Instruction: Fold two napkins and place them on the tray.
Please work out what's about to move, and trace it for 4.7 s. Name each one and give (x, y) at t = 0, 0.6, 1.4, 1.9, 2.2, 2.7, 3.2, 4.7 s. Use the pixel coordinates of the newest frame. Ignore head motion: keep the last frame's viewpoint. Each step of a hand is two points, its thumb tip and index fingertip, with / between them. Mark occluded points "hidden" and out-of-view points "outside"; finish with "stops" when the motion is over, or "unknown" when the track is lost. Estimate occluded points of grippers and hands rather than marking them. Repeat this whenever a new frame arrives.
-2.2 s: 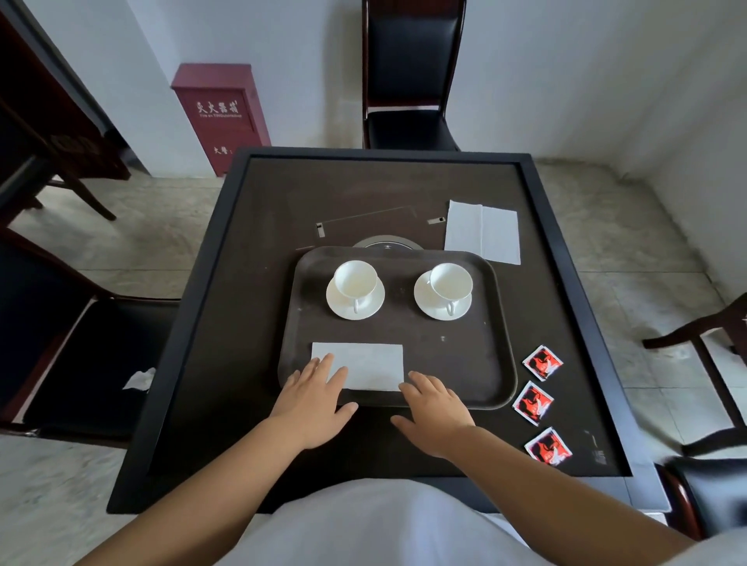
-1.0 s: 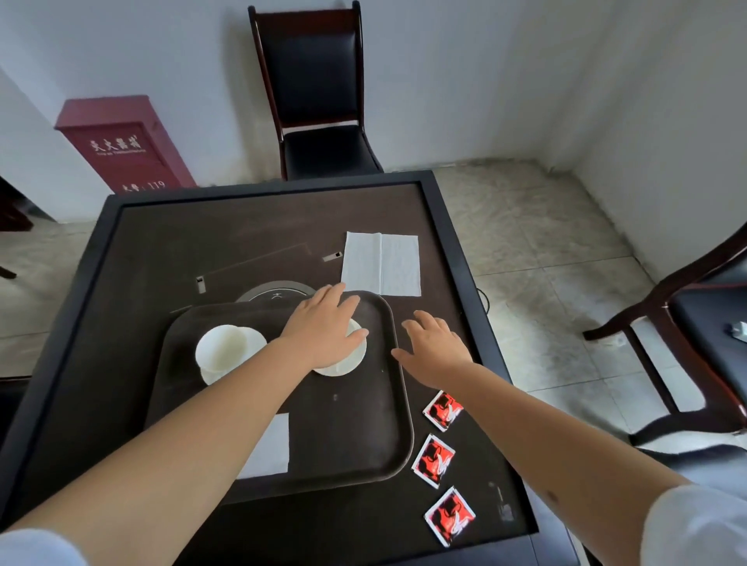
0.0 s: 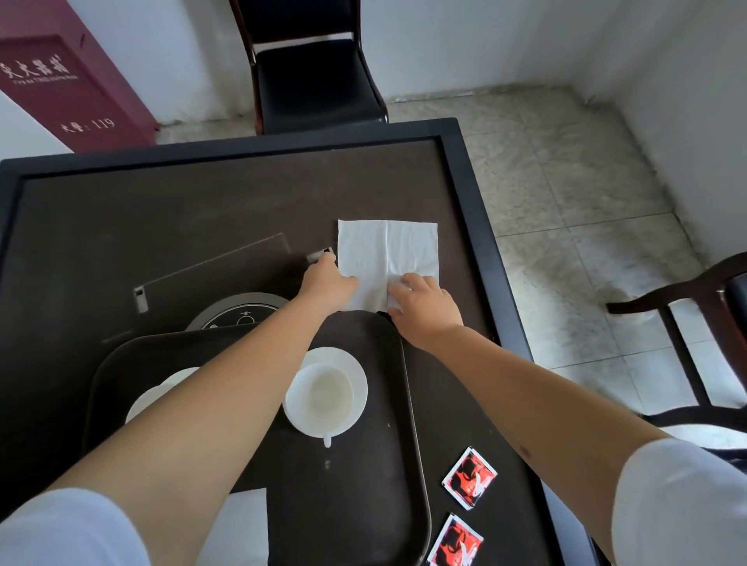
white paper napkin: (388, 261) (389, 255) (418, 271) (422, 273) (418, 272) (410, 326) (326, 492) outside
left hand: (350, 279)/(338, 267) (342, 253)/(335, 256) (417, 278)/(406, 270) (413, 284)/(404, 284) (403, 280)/(396, 283) (387, 336)/(383, 347) (272, 541)/(274, 510) outside
right hand: (395, 306)/(393, 293) (394, 292)/(401, 304) (446, 298)/(440, 282) (441, 312)/(434, 293) (447, 302)/(448, 271) (431, 327)/(411, 265) (373, 470)/(362, 448) (244, 563)/outside

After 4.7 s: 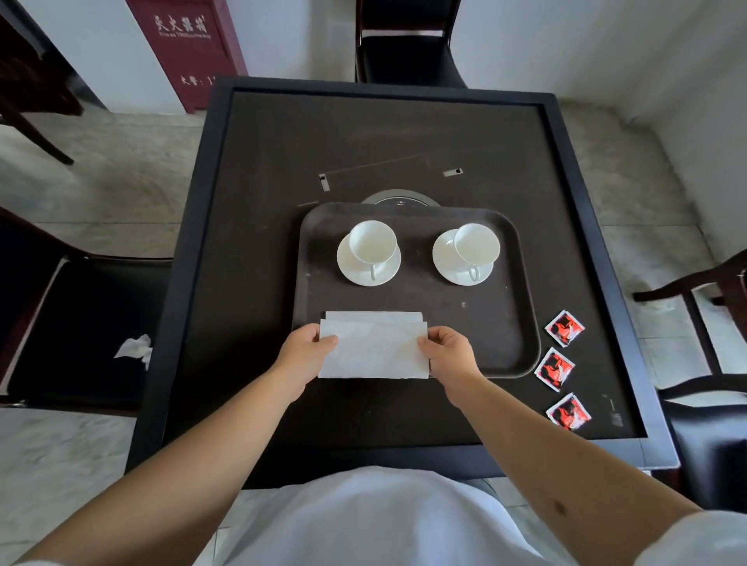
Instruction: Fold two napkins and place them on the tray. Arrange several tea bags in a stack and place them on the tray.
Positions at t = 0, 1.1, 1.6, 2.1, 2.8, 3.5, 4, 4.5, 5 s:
left hand: (333, 337)/(337, 335) (330, 325)/(329, 330) (323, 325)/(327, 323) (322, 326)/(329, 323) (329, 335)/(326, 321) (350, 373)/(340, 338) (363, 395)/(347, 339) (411, 411)/(405, 354) (513, 422)/(504, 368)
right hand: (422, 339)/(417, 341) (422, 324)/(418, 329) (423, 324)/(420, 329) (422, 326)/(420, 328) (416, 332)/(422, 321) (398, 368)/(407, 334) (391, 407)/(412, 349) (440, 430)/(465, 380) (546, 445)/(563, 409)

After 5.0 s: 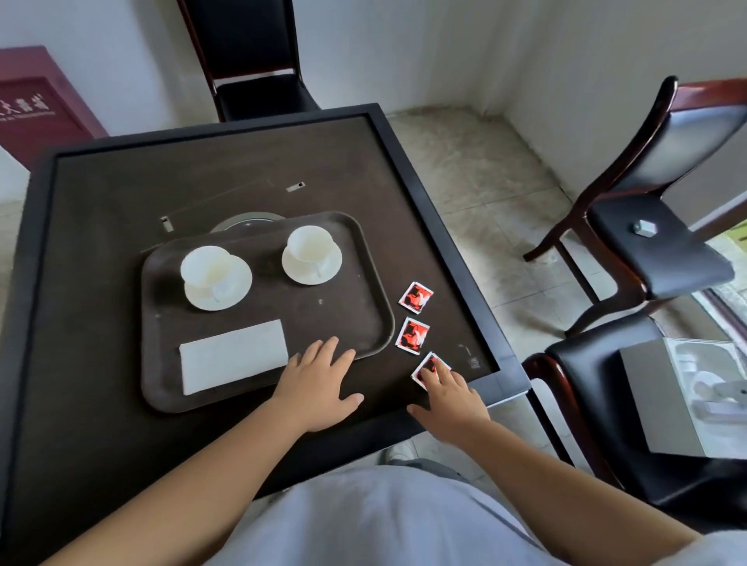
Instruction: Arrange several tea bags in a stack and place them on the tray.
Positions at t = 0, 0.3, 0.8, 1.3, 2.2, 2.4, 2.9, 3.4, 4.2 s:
red and black tea bag: (430, 370) (430, 370) (430, 372) (420, 375) (369, 350) (354, 339) (342, 329) (352, 323) (354, 326)
red and black tea bag: (412, 336) (412, 336) (412, 336) (412, 336) (412, 336) (412, 336) (412, 336) (412, 336) (411, 311)
left hand: (360, 391)/(351, 346) (405, 394)/(393, 354) (424, 386)/(413, 365) (421, 378)/(421, 382) (355, 355)/(355, 354) (338, 343)/(341, 345) (334, 329)/(330, 335) (342, 324)/(344, 324) (345, 327)/(343, 321)
right hand: (408, 404)/(421, 367) (444, 389)/(453, 367) (449, 380)/(446, 370) (429, 374)/(429, 363) (382, 345)/(384, 347) (366, 332)/(368, 333) (355, 321)/(355, 319) (409, 315)/(407, 313) (417, 306)/(406, 299)

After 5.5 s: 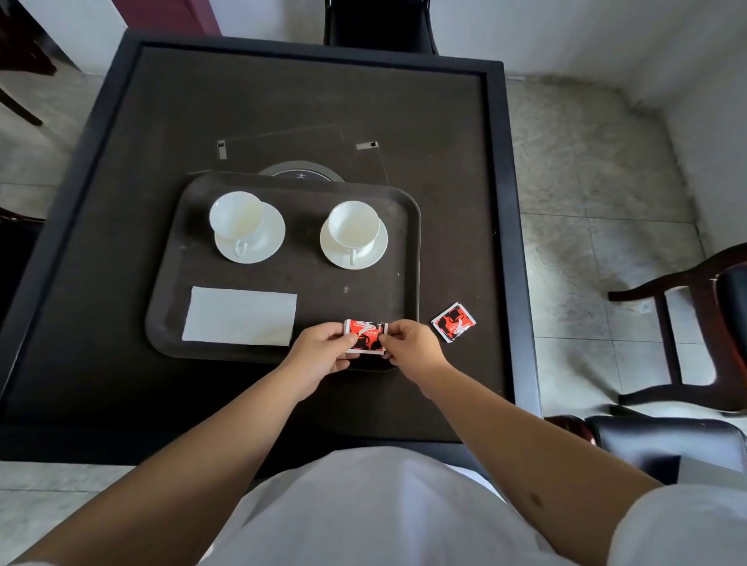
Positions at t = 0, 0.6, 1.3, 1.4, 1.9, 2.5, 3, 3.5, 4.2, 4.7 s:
red and black tea bag: (453, 322) (448, 320) (445, 324) (449, 319) (375, 328) (367, 335) (365, 334) (360, 330) stops
left hand: (352, 335)/(355, 327) (352, 334)/(352, 327) (350, 331)/(350, 324) (350, 332)/(350, 325) (353, 333)/(357, 325) (355, 338)/(358, 329) (349, 330)/(352, 323) (342, 325)/(344, 318) (335, 320)/(333, 313) (337, 317)/(332, 313)
right hand: (383, 337)/(381, 337) (448, 313)/(451, 311) (446, 325)/(458, 321) (455, 318)/(459, 316) (381, 320)/(376, 316) (378, 327)/(385, 316) (379, 329)/(378, 328) (372, 322)/(373, 325) stops

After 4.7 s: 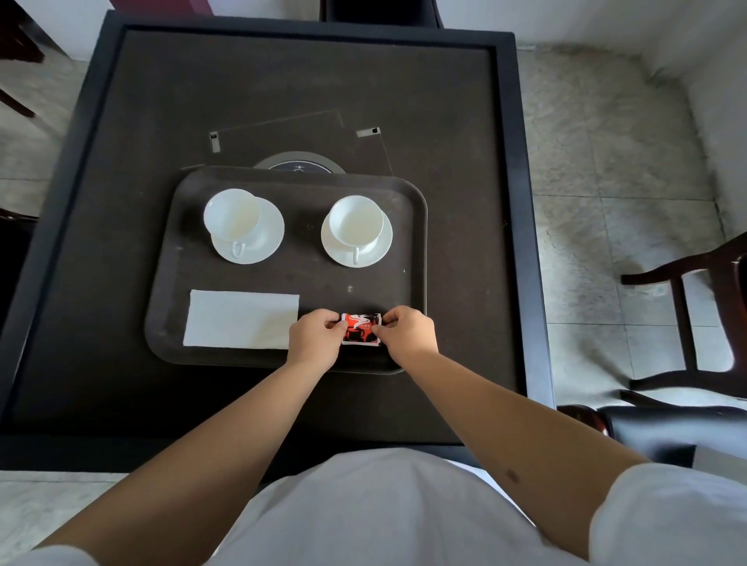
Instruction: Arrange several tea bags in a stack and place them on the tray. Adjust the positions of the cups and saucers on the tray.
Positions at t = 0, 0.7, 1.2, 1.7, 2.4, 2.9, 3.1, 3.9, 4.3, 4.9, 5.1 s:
left hand: (342, 319)/(336, 314) (339, 345)/(322, 295) (316, 299)/(303, 242) (322, 245)/(316, 201) (331, 232)/(333, 220) (335, 228)/(343, 210) (337, 229)/(337, 207) (332, 229)/(334, 217) (331, 227)/(337, 214) stops
right hand: (374, 325)/(382, 323) (357, 348)/(377, 296) (344, 315)/(368, 259) (354, 254)/(363, 206) (352, 246)/(348, 190) (364, 199)/(367, 199) (382, 203)/(379, 213) (391, 226)/(381, 224) (387, 230)/(382, 224) (387, 230)/(380, 227) (387, 230)/(378, 233)

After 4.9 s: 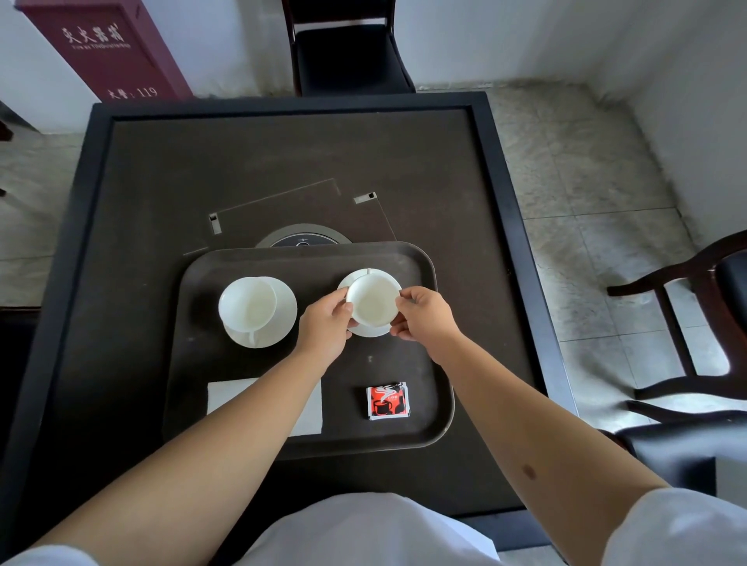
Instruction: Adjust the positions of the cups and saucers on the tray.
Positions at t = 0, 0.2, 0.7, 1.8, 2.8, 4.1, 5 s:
left hand: (344, 302)/(352, 285) (346, 302)/(351, 285) (353, 338)/(333, 294) (266, 455)/(229, 395) (227, 337)/(204, 293) (215, 316)/(226, 299) (217, 324)/(232, 305)
right hand: (402, 299)/(395, 297) (402, 299)/(394, 302) (386, 323)/(411, 293) (282, 463)/(289, 382) (242, 340)/(258, 287) (265, 293)/(263, 287) (281, 310)/(273, 294)

